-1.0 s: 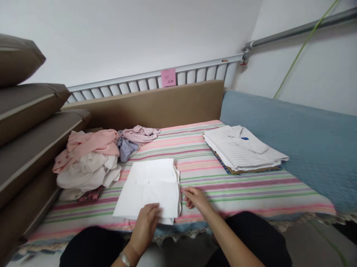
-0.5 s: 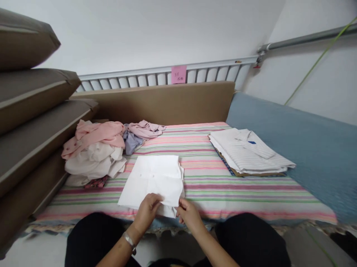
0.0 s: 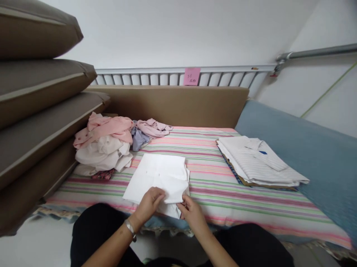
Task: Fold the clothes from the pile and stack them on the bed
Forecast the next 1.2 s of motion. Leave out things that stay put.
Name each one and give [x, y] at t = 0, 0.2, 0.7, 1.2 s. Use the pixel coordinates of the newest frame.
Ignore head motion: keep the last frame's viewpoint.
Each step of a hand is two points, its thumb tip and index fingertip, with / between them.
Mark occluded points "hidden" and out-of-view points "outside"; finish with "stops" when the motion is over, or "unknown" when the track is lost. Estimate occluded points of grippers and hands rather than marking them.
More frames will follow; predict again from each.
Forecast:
left hand: [163, 193]/[165, 193] [157, 180]/[160, 176] [155, 177]/[156, 169] [167, 201]/[171, 188]
right hand: [178, 202]/[178, 203] [176, 201]/[180, 208] [177, 210]/[181, 219] [182, 183]/[181, 184]

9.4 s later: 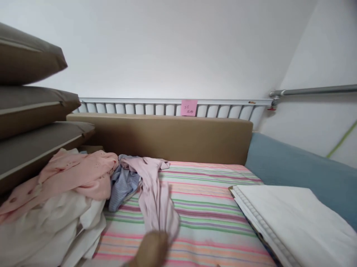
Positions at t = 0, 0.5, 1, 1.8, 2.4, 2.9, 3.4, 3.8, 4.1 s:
pale pink striped shirt: [155, 197] outside outside outside outside outside hidden hidden hidden
left hand: [165, 236]/[166, 234] outside unknown

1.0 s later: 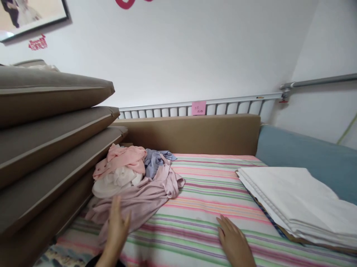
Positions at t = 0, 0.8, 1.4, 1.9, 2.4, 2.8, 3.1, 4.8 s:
pale pink striped shirt: [174, 222] [160, 234] [151, 234] [151, 231] [185, 231] [196, 236] [198, 214] [208, 259]
right hand: [220, 228]/[217, 218] [221, 227]/[217, 217] [192, 237]/[186, 221] [192, 199]/[188, 200] [199, 152]/[196, 156] [213, 161]/[213, 165] [246, 153]/[243, 156] outside

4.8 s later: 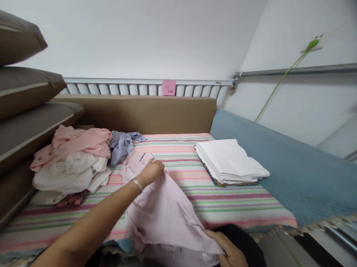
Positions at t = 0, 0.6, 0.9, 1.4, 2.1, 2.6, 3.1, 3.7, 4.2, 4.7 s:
pale pink striped shirt: [165, 215] [117, 216] [122, 219] [104, 212] [101, 212] [99, 215] [99, 215] [99, 212] [103, 211] [110, 197]
left hand: [161, 172]/[162, 174] [77, 220]/[84, 214] [124, 208]/[125, 209] [51, 202]/[51, 208] [59, 228]/[63, 223] [89, 248]/[95, 237] [68, 233]/[78, 228] [43, 230]/[52, 225] [61, 220]/[58, 221] [46, 173]/[45, 177]
right hand: [216, 244]/[201, 228] [144, 207]/[132, 207] [144, 204]/[133, 204] [125, 198]/[124, 195] [114, 227]/[110, 230] [114, 210]/[119, 216] [125, 209]/[124, 209] [107, 220]/[108, 224] [112, 215]/[115, 216] [150, 162]/[152, 165]

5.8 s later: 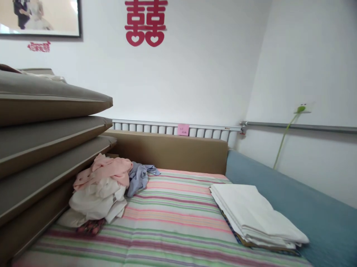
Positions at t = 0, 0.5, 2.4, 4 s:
pale pink striped shirt: [184, 203] [180, 202] [173, 235] [173, 237]

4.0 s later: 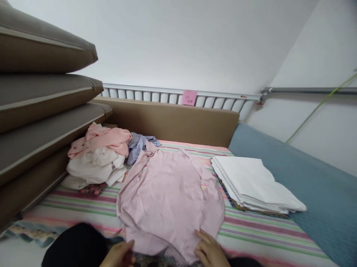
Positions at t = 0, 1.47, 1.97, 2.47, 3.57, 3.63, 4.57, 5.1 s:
pale pink striped shirt: [170, 200] [175, 182] [178, 187] [173, 202] [173, 185] [172, 181] [183, 182] [182, 198]
left hand: [135, 237]/[129, 250] [166, 158]/[165, 153] [166, 169]/[174, 172] [174, 182]/[176, 175] [197, 183]/[200, 181] [204, 184]/[206, 180] [201, 157]/[198, 158] [192, 172]/[190, 169]
right hand: [196, 248]/[197, 254] [208, 149]/[208, 151] [198, 168]/[194, 167] [216, 213]/[215, 216] [200, 204]/[201, 211] [198, 205]/[197, 209] [213, 218]/[205, 214] [209, 229]/[211, 230]

